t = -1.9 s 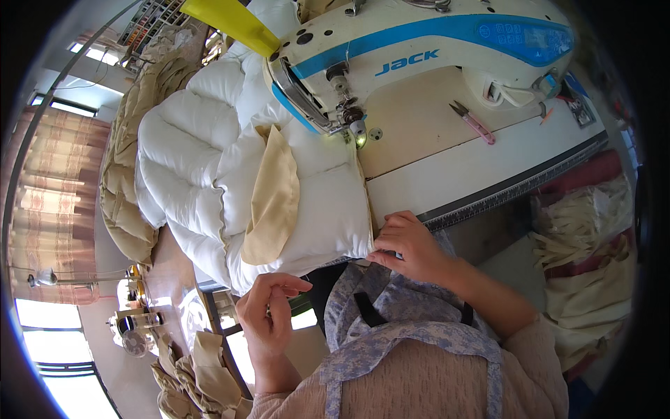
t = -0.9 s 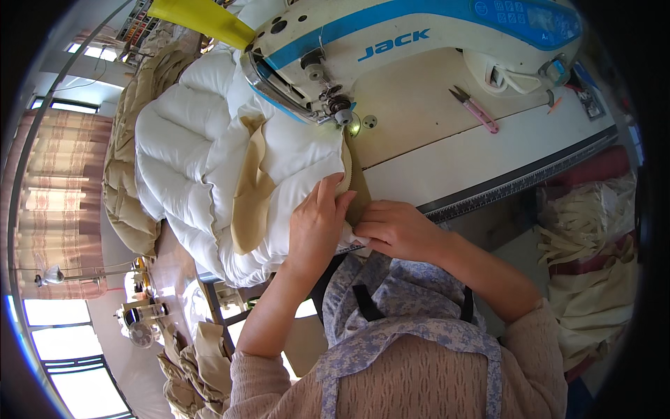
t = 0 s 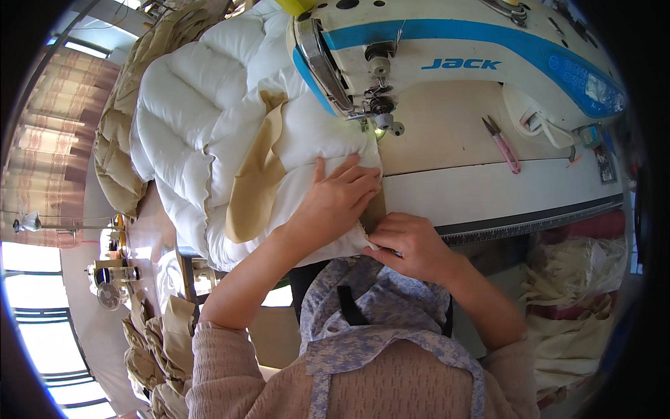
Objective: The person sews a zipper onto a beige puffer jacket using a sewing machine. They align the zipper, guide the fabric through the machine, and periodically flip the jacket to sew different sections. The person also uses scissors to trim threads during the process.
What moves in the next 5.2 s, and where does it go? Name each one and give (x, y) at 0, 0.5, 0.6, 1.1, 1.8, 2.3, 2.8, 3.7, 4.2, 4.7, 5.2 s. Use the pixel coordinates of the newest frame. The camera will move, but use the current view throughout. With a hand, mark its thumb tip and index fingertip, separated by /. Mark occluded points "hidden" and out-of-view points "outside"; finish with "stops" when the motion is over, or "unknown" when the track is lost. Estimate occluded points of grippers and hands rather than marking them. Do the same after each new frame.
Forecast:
beige puffer jacket with white padding: (243, 141) (235, 136) (236, 137) (234, 144) (235, 135) (236, 135) (235, 134) (237, 134) (238, 136) (236, 131) (235, 127)
left hand: (366, 195)/(370, 189) (355, 160)/(363, 147) (337, 173)/(347, 158) (368, 200)/(362, 183) (344, 184)/(338, 176) (341, 178)/(338, 175) (341, 174)/(339, 171) (357, 181)/(352, 170) (354, 197)/(364, 185) (355, 185)/(363, 176) (348, 185)/(364, 166)
right hand: (367, 253)/(373, 245) (363, 203)/(370, 193) (367, 205)/(373, 195) (377, 196)/(379, 187) (361, 189)/(369, 181) (362, 179)/(361, 170) (361, 169)/(364, 161) (372, 176)/(370, 163) (394, 196)/(394, 191) (391, 184)/(389, 180) (397, 174)/(387, 167)

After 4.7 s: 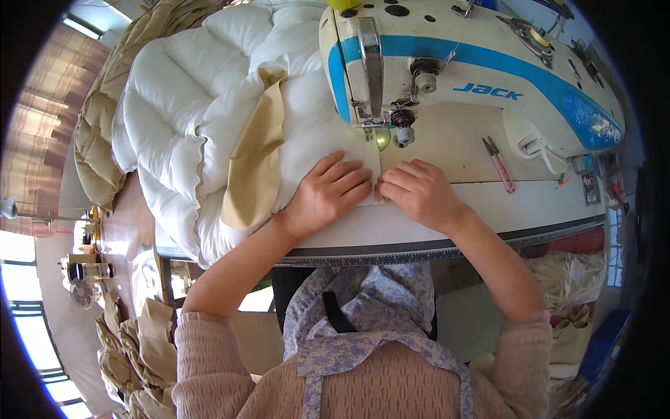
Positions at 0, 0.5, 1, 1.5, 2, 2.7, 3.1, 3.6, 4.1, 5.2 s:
left hand: (353, 194)/(362, 185) (346, 192)/(365, 175) (344, 191)/(363, 172) (360, 188)/(366, 178) (362, 172)/(355, 162) (344, 149)/(341, 145) (348, 148)/(343, 144) (348, 148)/(343, 147) (359, 158)/(352, 149) (352, 188)/(364, 173)
right hand: (390, 195)/(388, 191) (396, 185)/(387, 178) (396, 193)/(385, 183) (385, 190)/(386, 183) (385, 168)/(391, 161) (357, 149)/(357, 151) (357, 145)/(354, 149) (363, 144)/(363, 143) (370, 150)/(372, 142) (394, 198)/(382, 184)

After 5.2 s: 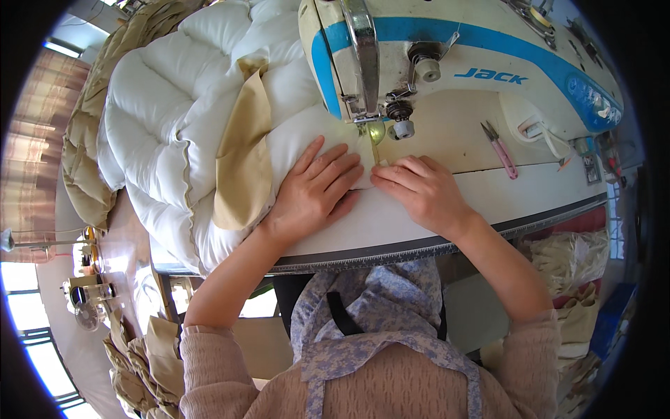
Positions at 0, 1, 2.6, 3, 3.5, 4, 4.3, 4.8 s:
beige puffer jacket with white padding: (216, 124) (207, 110) (177, 189) (178, 217) (109, 235) (145, 250) (172, 246) (155, 283)
left hand: (348, 186)/(360, 169) (339, 136)/(346, 125) (165, 280)/(148, 266) (198, 302)/(190, 282) (27, 232)/(16, 223) (185, 71)/(159, 60) (205, 130)/(198, 135) (170, 217)/(173, 201)
right hand: (393, 193)/(379, 180) (391, 157)/(375, 143) (231, 213)/(232, 209) (165, 142)/(164, 97) (104, 73)/(118, 83) (287, 350)/(283, 339) (310, 290)/(326, 289) (221, 104)/(226, 123)

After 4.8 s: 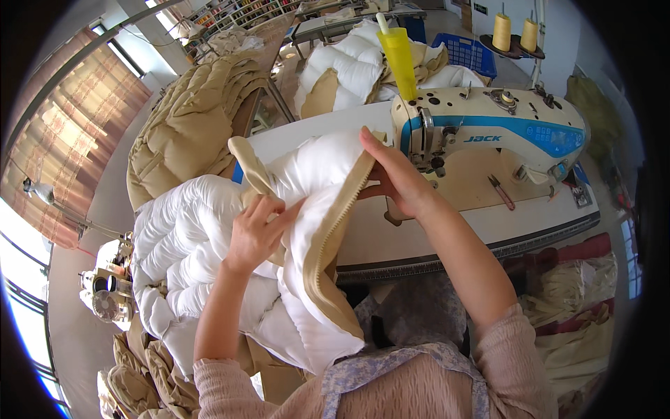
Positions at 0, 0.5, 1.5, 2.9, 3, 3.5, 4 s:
beige puffer jacket with white padding: (256, 257) (268, 267) (289, 261) (293, 265) (292, 266) (291, 266) (297, 258)
left hand: (280, 214)/(293, 200) (288, 148)/(297, 138) (321, 148)/(334, 129) (369, 235)/(391, 233) (367, 242)/(387, 241) (367, 236)/(383, 232) (389, 161)/(387, 155)
right hand: (360, 144)/(341, 159) (360, 192)/(342, 171) (461, 291)/(462, 279) (409, 223)/(407, 212) (407, 233)/(405, 218) (397, 256)/(396, 245) (406, 216)/(420, 193)

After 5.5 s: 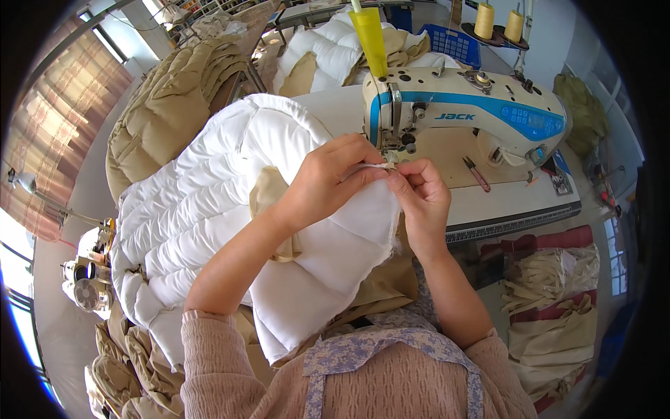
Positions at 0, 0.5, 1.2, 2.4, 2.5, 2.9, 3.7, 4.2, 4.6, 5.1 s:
beige puffer jacket with white padding: (262, 230) (258, 222) (262, 249) (287, 232) (285, 233) (281, 232) (294, 233) (297, 231) (300, 229) (300, 227)
left hand: (378, 174)/(377, 160) (298, 70)/(298, 69) (365, 157)/(365, 158) (391, 190)/(395, 178) (391, 189)/(394, 176) (395, 196)/(396, 182) (384, 187)/(383, 181) (390, 189)/(389, 178) stops
right hand: (386, 176)/(392, 169) (343, 259)/(354, 258) (383, 298)/(390, 307) (401, 197)/(411, 196) (401, 199)/(410, 198) (400, 206)/(410, 204) (405, 213)/(409, 199) (407, 206)/(413, 198) (408, 202)/(413, 191) (409, 199)/(415, 186)

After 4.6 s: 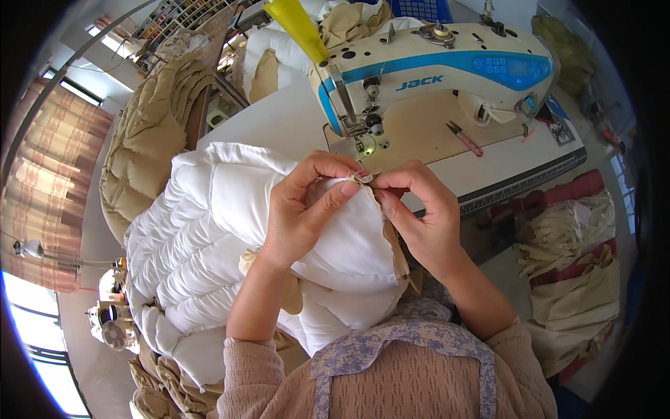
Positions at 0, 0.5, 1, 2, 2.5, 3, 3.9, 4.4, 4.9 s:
beige puffer jacket with white padding: (262, 251) (263, 249) (262, 245) (240, 242) (203, 269) (206, 250) (272, 256) (266, 264) (202, 280)
left hand: (353, 188)/(350, 175) (356, 188)/(354, 174) (365, 180)/(354, 170) (110, 36)/(101, 33) unknown
right hand: (377, 196)/(378, 184) (378, 191)/(380, 177) (376, 192)/(382, 185) (333, 259)/(320, 210) (309, 320)/(299, 295) (305, 396)/(325, 365) (430, 250)/(440, 242) (421, 260)/(431, 255) (367, 297)/(378, 289)

